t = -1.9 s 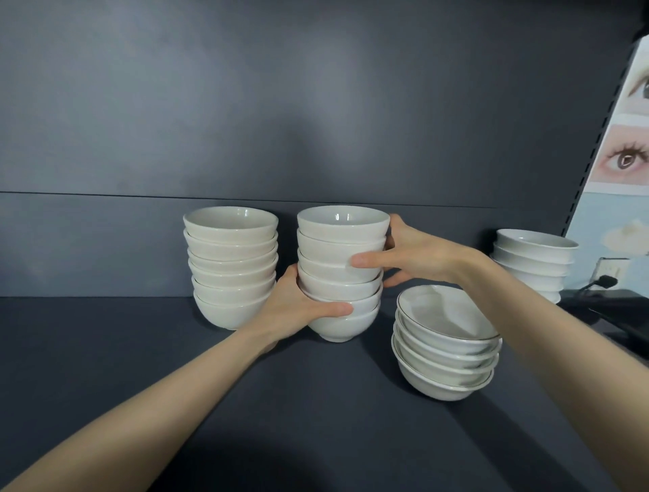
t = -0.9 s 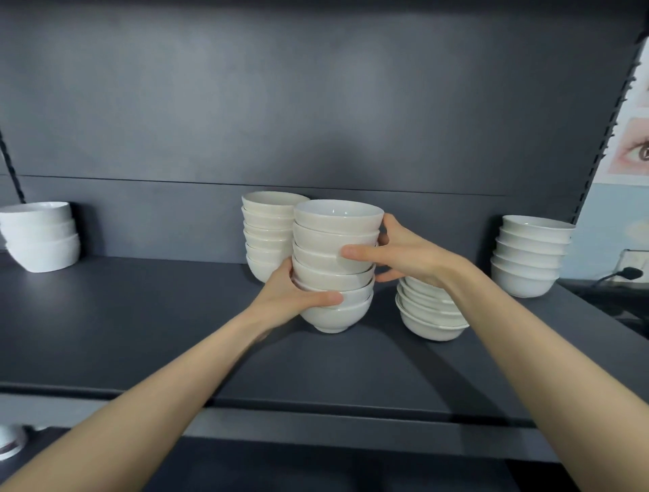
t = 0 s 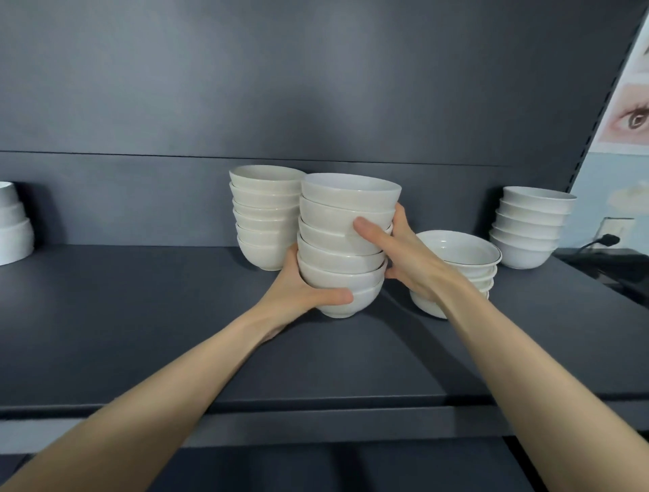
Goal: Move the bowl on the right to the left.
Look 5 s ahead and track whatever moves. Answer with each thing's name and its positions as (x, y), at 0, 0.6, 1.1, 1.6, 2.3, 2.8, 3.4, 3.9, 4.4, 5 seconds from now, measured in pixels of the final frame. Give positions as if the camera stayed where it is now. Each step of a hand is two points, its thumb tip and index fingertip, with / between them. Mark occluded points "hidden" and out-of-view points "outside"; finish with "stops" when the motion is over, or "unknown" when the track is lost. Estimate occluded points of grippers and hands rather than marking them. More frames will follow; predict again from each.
stack of large white bowls: (346, 243) (328, 254) outside hidden hidden outside outside outside outside outside
left hand: (352, 298)/(323, 238) (341, 311)/(324, 246) (69, 412)/(10, 321) unknown
right hand: (350, 221)/(368, 197) (336, 227)/(350, 197) outside/(60, 207) unknown

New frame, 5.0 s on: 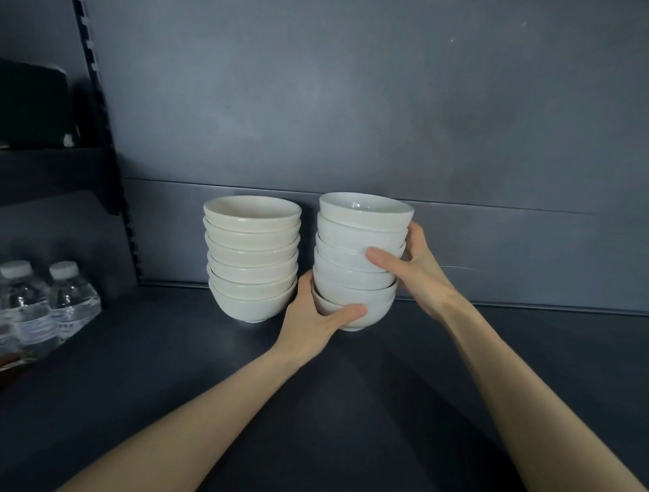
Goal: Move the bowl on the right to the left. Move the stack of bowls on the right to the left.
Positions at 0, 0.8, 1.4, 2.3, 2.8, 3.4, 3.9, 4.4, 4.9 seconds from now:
left hand: (361, 308)/(323, 263) (364, 305)/(330, 259) (364, 307)/(326, 263) (357, 315)/(350, 311) outside outside outside outside outside
right hand: (363, 255)/(387, 215) (366, 253)/(381, 212) (369, 253)/(382, 212) (429, 273)/(433, 252) outside outside outside outside outside

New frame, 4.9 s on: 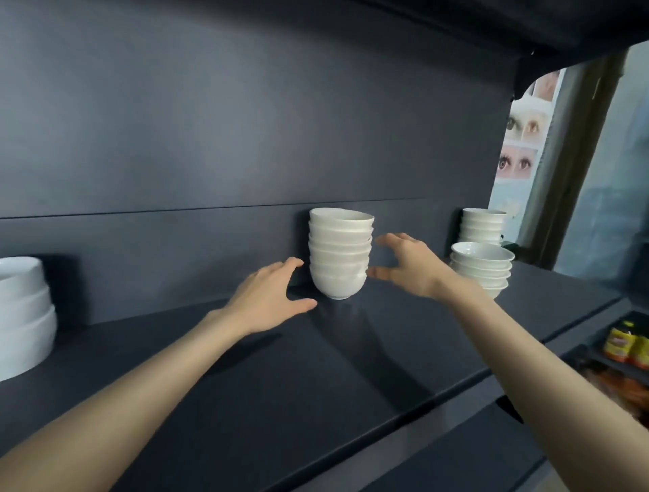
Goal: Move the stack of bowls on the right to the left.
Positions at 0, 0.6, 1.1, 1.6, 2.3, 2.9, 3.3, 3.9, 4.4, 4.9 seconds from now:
stack of cream bowls: (340, 253) (341, 251) (343, 250) (344, 251) (347, 250) (349, 249) (331, 251) outside hidden hidden
left hand: (318, 299)/(303, 257) (356, 272)/(313, 244) (364, 272)/(326, 247) (363, 274)/(322, 249) (366, 272)/(326, 252) (359, 286)/(347, 250) (348, 292)/(320, 249) outside unknown
right hand: (365, 268)/(375, 237) (354, 233)/(360, 211) (357, 231)/(358, 214) (361, 231)/(360, 212) (363, 230)/(361, 213) (364, 234)/(357, 212) (357, 228)/(335, 201) outside unknown

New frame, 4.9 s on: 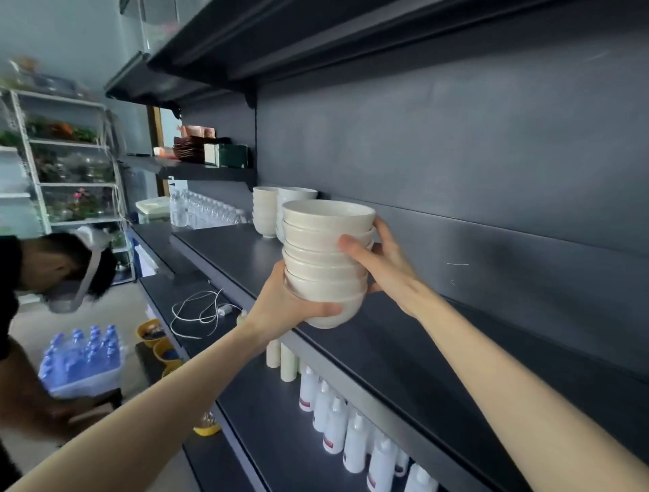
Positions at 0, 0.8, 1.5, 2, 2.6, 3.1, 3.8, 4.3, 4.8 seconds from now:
stack of cream bowls: (326, 263) (317, 235) (318, 226) (321, 227) (324, 226) (323, 225) (324, 224) (324, 224) hidden
left hand: (337, 310)/(324, 268) (310, 259)/(317, 232) (309, 249)/(318, 222) (307, 249)/(318, 227) (311, 248)/(320, 226) (311, 248)/(319, 225) (307, 247)/(311, 246) (391, 265)/(418, 235) outside
right hand: (337, 238)/(355, 209) (310, 218)/(337, 209) (311, 212)/(332, 201) (312, 211)/(335, 204) (318, 213)/(337, 203) (315, 212)/(336, 203) (337, 245)/(354, 242) (459, 302)/(506, 284) outside

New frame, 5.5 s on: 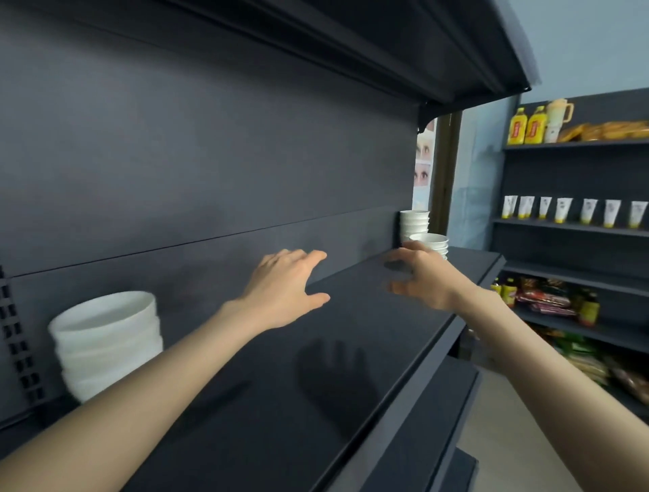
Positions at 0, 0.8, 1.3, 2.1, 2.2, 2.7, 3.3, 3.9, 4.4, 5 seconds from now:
stack of small white flared bowls: (414, 224) (414, 224) (414, 224) (414, 224) (414, 224) (415, 227) (447, 221) (512, 233) (611, 296) (608, 474)
left hand: (333, 285)/(326, 244) (473, 232)/(464, 212) (461, 216)/(453, 200) (440, 227)/(410, 218) (444, 226)/(406, 221) (436, 232)/(407, 226) (466, 227)/(440, 220) (530, 238)/(510, 231) (626, 299)/(612, 291) (626, 426)/(612, 442)
right hand: (385, 288)/(386, 260) (494, 233)/(490, 220) (461, 217)/(457, 205) (431, 213)/(417, 202) (429, 214)/(414, 204) (429, 215)/(411, 213) (467, 207)/(445, 205) (539, 213)/(505, 211) outside/(590, 259) outside/(551, 375)

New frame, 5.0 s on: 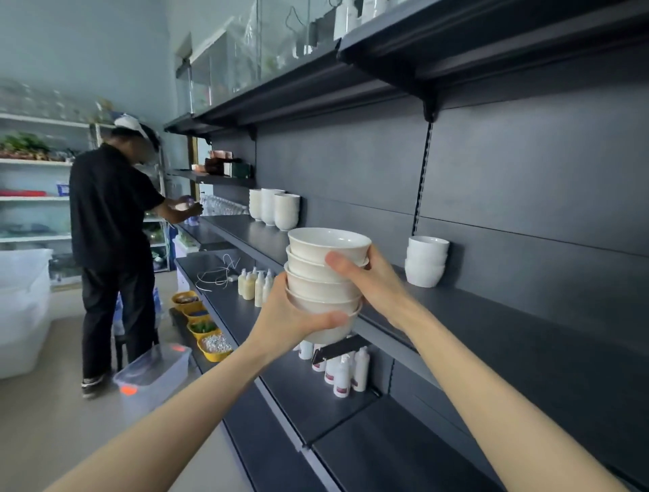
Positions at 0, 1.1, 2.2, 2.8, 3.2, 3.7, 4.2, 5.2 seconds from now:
stack of small white flared bowls: (324, 284) (271, 218) (290, 212) (290, 210) (290, 210) (289, 209) (288, 209) (282, 208)
left hand: (348, 318)/(328, 273) (277, 232)/(273, 217) (293, 227)/(296, 214) (292, 223)/(299, 216) stops
right hand: (327, 255)/(340, 240) (272, 206)/(287, 206) (292, 207)/(310, 208) (290, 207)/(309, 206) (295, 208)/(308, 206) (295, 208)/(309, 205) (296, 209)/(308, 206) (311, 219)/(322, 214)

